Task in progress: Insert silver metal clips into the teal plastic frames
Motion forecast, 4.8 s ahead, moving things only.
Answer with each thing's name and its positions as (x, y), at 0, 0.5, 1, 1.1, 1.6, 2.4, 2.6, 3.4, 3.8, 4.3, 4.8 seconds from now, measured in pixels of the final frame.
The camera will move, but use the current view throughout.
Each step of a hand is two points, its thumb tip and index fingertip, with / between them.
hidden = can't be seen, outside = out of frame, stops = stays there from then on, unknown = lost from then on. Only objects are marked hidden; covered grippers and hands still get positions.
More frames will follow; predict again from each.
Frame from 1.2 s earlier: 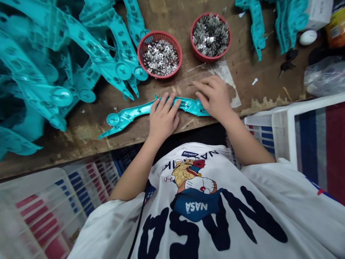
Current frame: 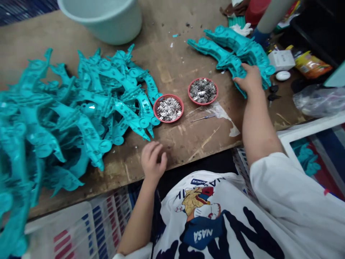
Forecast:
teal plastic frame: (132, 115) (125, 117) (158, 98) (162, 107) (181, 142) (179, 133) stops
small silver metal clip: hidden hidden hidden hidden hidden (203, 102) (196, 119) (196, 120) hidden hidden hidden
small silver metal clip: hidden hidden hidden hidden hidden hidden hidden hidden (169, 111) (182, 125) (194, 129)
left hand: (162, 152)/(161, 145) (138, 121)/(115, 115) (181, 152)/(162, 126) (177, 165)/(168, 146) (176, 154)/(179, 145) (174, 126)/(171, 120) (172, 108)/(168, 109) (171, 109)/(169, 111) (171, 110)/(170, 111) (180, 125)/(182, 125) (187, 143)/(189, 135)
right hand: (233, 81)/(243, 65) (210, 127)/(208, 128) (162, 139)/(155, 126) (175, 142)/(169, 137) (202, 103)/(198, 103) (200, 102)/(200, 103) (197, 121)/(194, 120) (198, 122)/(194, 122) (197, 127)/(195, 129) (178, 125)/(180, 124) (194, 130)/(191, 129)

